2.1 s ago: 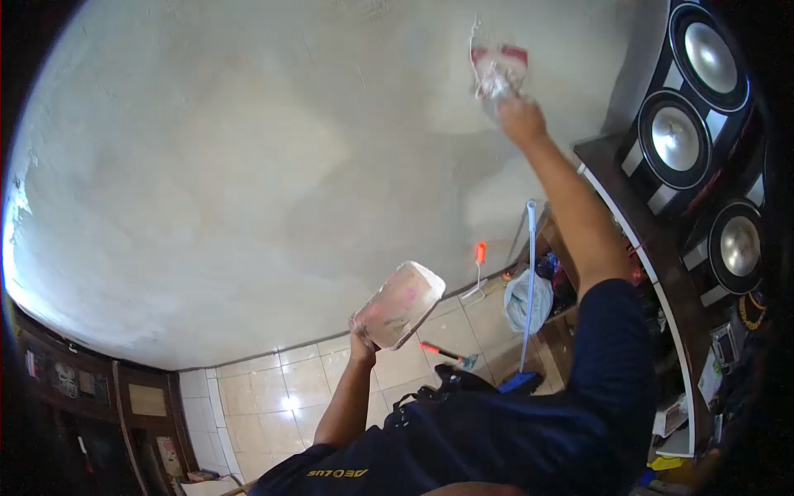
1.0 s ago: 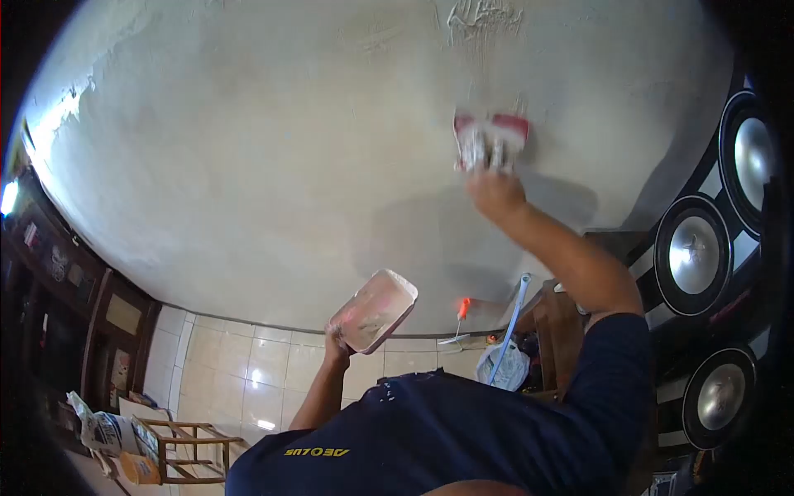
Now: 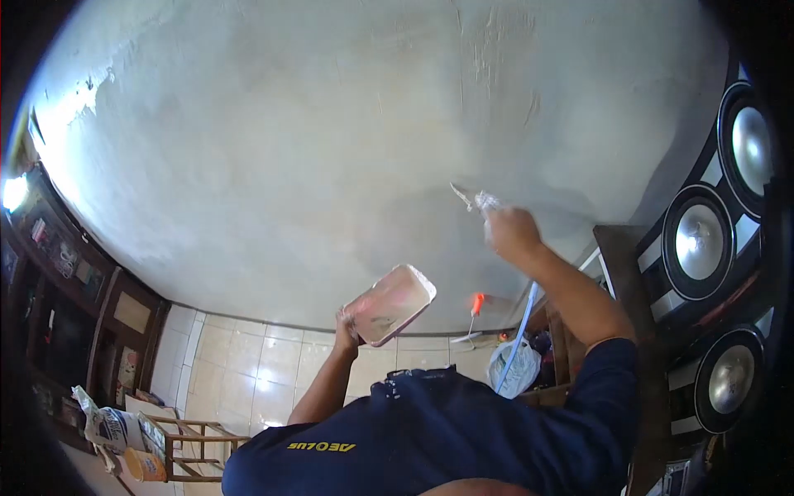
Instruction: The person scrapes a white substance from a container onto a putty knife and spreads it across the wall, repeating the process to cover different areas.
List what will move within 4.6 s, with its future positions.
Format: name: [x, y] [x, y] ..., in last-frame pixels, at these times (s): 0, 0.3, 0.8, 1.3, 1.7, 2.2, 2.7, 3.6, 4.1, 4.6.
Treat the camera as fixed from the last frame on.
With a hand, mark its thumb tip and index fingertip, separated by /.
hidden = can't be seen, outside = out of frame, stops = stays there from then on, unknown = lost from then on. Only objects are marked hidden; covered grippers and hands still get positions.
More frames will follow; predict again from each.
pink rectangular plastic container: [391, 305] [389, 301] [389, 302] [387, 308] [388, 304] [386, 306] [381, 304] [377, 297] [368, 301] [369, 303]
red putty knife: [470, 198] outside [464, 167] [435, 180] outside [439, 227] outside [397, 84] [388, 133] [437, 120]
left hand: [351, 314]/[355, 305] [347, 307]/[357, 299] [347, 306]/[360, 300] [345, 313]/[356, 306] [348, 308]/[357, 304] [347, 308]/[358, 305] [349, 313]/[351, 305] [346, 314]/[346, 304] [340, 317]/[340, 308] [337, 314]/[339, 305]
right hand: [492, 212]/[486, 195] outside [480, 190]/[479, 183] [436, 209]/[431, 190] [424, 46]/[427, 47] [444, 236]/[443, 229] [438, 8]/[438, 6] outside [414, 149]/[416, 145] [436, 149]/[438, 145]

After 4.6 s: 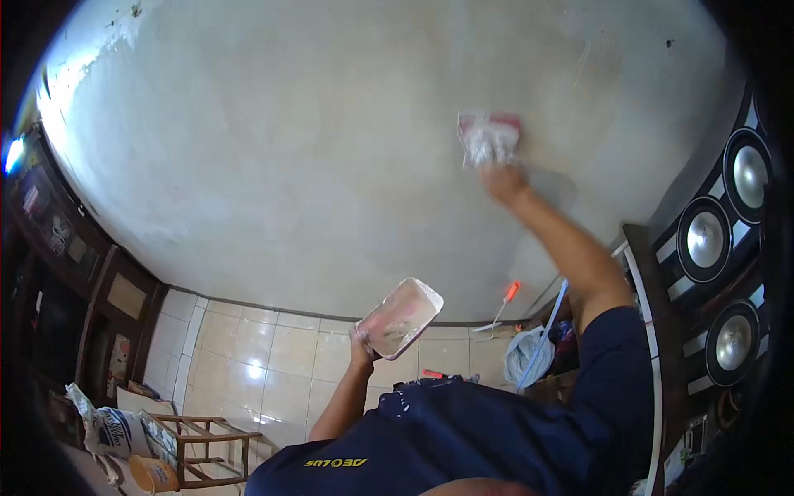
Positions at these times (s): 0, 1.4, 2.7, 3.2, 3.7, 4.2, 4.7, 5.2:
pink rectangular plastic container: [401, 319] [410, 293] [469, 288] [483, 266] [482, 264] [475, 270] [486, 273] [473, 279]
red putty knife: [489, 136] [509, 250] [493, 294] [530, 255] [613, 146] [610, 114] [611, 166] [570, 207]
left hand: [367, 330]/[368, 321] [377, 304]/[373, 294] [445, 298]/[432, 285] [463, 278]/[449, 266] [458, 277]/[447, 266] [451, 282]/[440, 271] [461, 282]/[450, 271] [447, 285]/[438, 277]
right hand: [487, 165]/[487, 161] [527, 266]/[508, 252] [516, 298]/[514, 292] [548, 270]/[540, 266] [622, 169]/[617, 160] [616, 129]/[611, 132] [619, 178]/[613, 169] [575, 213]/[572, 214]

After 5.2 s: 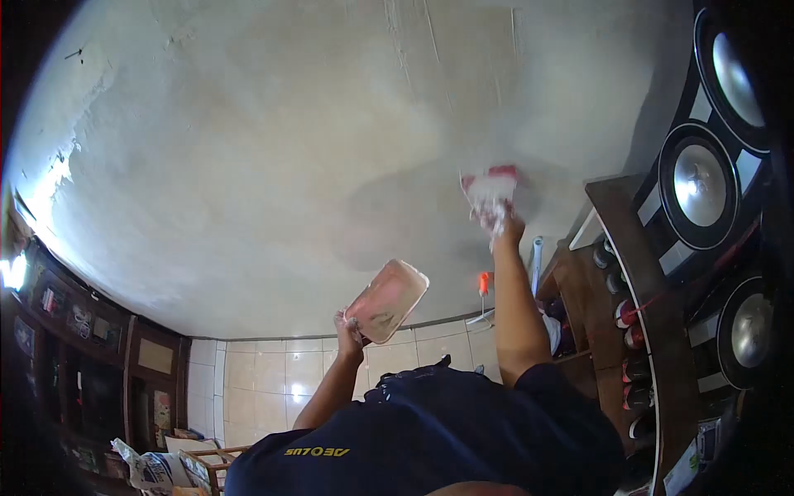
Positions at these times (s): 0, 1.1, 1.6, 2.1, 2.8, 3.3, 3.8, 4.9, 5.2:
pink rectangular plastic container: [387, 301] [390, 294] [386, 295] [384, 295] [382, 306] [387, 308] [375, 317] [373, 328] [373, 325]
red putty knife: [490, 192] [500, 89] [475, 239] [451, 145] [469, 112] [490, 184] [478, 188] [449, 257] [466, 172]
left hand: [353, 316]/[351, 306] [357, 312]/[358, 299] [357, 313]/[356, 301] [355, 314]/[354, 303] [351, 317]/[351, 308] [351, 316]/[357, 307] [343, 330]/[352, 319] [341, 342]/[348, 332] [342, 340]/[348, 329]
right hand: [497, 199]/[497, 199] [524, 111]/[515, 105] [484, 246]/[485, 247] [466, 163]/[465, 165] [489, 133]/[487, 130] [505, 197]/[503, 189] [488, 196]/[488, 195] [462, 256]/[459, 256] [481, 190]/[478, 183]

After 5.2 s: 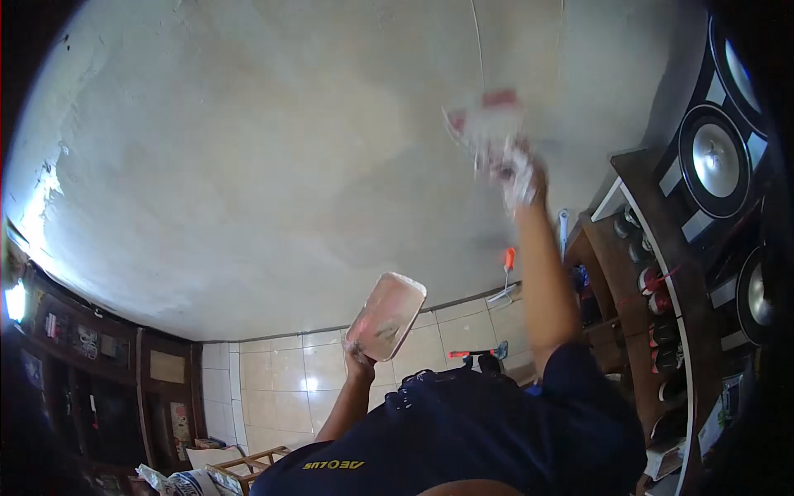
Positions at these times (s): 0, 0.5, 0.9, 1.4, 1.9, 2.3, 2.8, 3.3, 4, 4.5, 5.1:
pink rectangular plastic container: [387, 317] [386, 317] [397, 318] [397, 316] [399, 314] [399, 310] [397, 317] [398, 304] [399, 305] [413, 296] [414, 291]
red putty knife: [486, 129] [488, 147] [501, 166] [494, 196] [497, 196] [524, 12] [496, 201] outside [530, 101] [521, 140] outside
left hand: [354, 339]/[359, 324] [354, 337]/[358, 323] [359, 333]/[363, 322] [360, 330]/[360, 319] [363, 331]/[361, 318] [363, 329]/[361, 314] [361, 331]/[360, 317] [362, 320]/[370, 308] [366, 325]/[370, 310] [379, 314]/[384, 302] [376, 312]/[377, 301]
right hand: [507, 149]/[501, 142] [503, 154]/[500, 153] [514, 183]/[509, 178] [507, 200]/[502, 199] [508, 201]/[507, 201] [553, 21]/[539, 15] [507, 212]/[506, 211] outside [551, 126]/[542, 123] [534, 146]/[531, 148] outside

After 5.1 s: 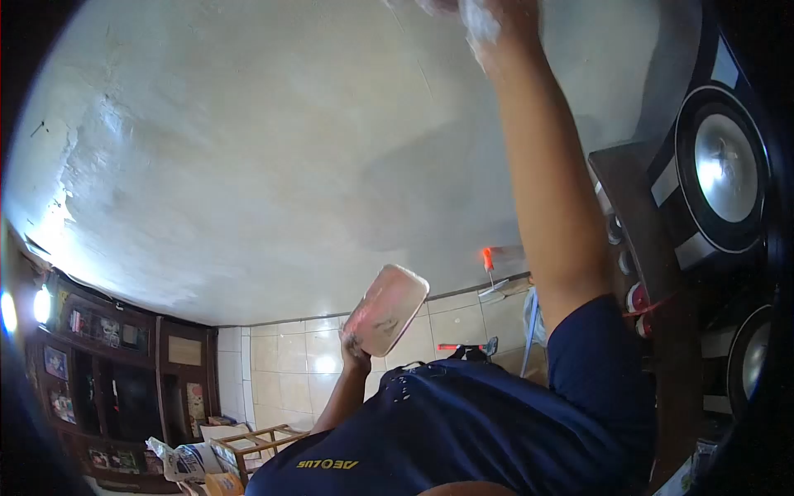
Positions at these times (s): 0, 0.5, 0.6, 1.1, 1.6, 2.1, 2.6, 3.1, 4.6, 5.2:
pink rectangular plastic container: [387, 310] [386, 312] [386, 311] [385, 311] [386, 305] [383, 304] [339, 321] [304, 362] [291, 367] [247, 345]
red putty knife: [428, 4] [492, 226] [501, 221] [508, 198] [476, 95] [490, 253] [376, 313] [272, 374] [277, 362] [246, 336]
left hand: [350, 331]/[355, 317] [351, 333]/[358, 317] [351, 331]/[359, 316] [353, 335]/[358, 316] [352, 323]/[363, 310] [353, 325]/[359, 308] [316, 346]/[318, 328] [278, 371]/[288, 357] [267, 367]/[266, 358] [232, 354]/[228, 350]
right hand: outside [503, 233]/[502, 226] [513, 228]/[510, 221] [516, 208]/[515, 206] [515, 124]/[509, 118] [506, 264]/[503, 259] [397, 311]/[398, 305] [283, 373]/[276, 364] [272, 349]/[272, 345] [250, 337]/[256, 333]

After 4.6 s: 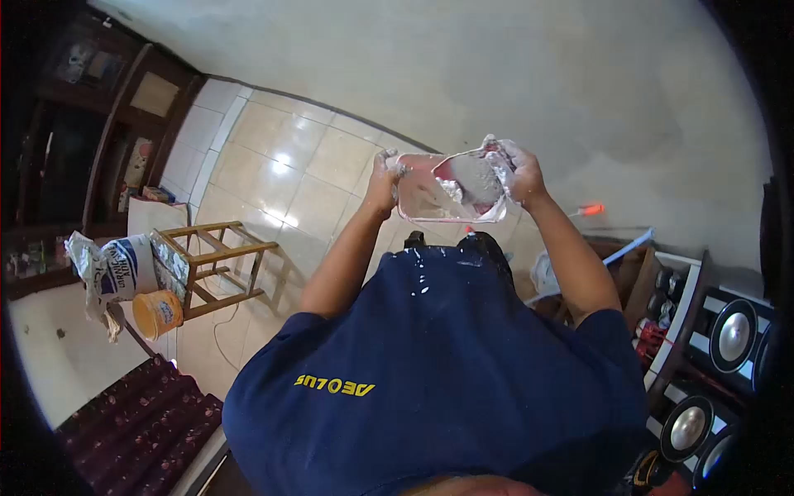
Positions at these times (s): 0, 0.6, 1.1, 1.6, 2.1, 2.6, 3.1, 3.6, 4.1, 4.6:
pink rectangular plastic container: [447, 188] [365, 113] [276, 78] [201, 70] [177, 48] [152, 54] [151, 41] [153, 49] [164, 58] [181, 74]
red putty knife: [473, 177] [401, 103] [312, 70] [202, 50] [181, 28] [152, 27] [157, 23] [160, 23] [186, 37] [193, 34]
left hand: [402, 166]/[395, 150] [322, 113]/[308, 104] [246, 86]/[236, 85] [183, 82]/[184, 81] [158, 61]/[166, 58] [138, 69]/[143, 66] [139, 46]/[146, 42] [140, 51]/[150, 47] [150, 61]/[160, 59] [164, 80]/[173, 78]
right hand: [490, 158]/[484, 152] [423, 111]/[424, 110] [329, 67]/[327, 69] [209, 51]/[213, 47] [178, 35]/[181, 34] [151, 32]/[153, 29] [153, 33]/[157, 27] [156, 29]/[161, 26] [181, 42]/[188, 39] [188, 41]/[193, 38]

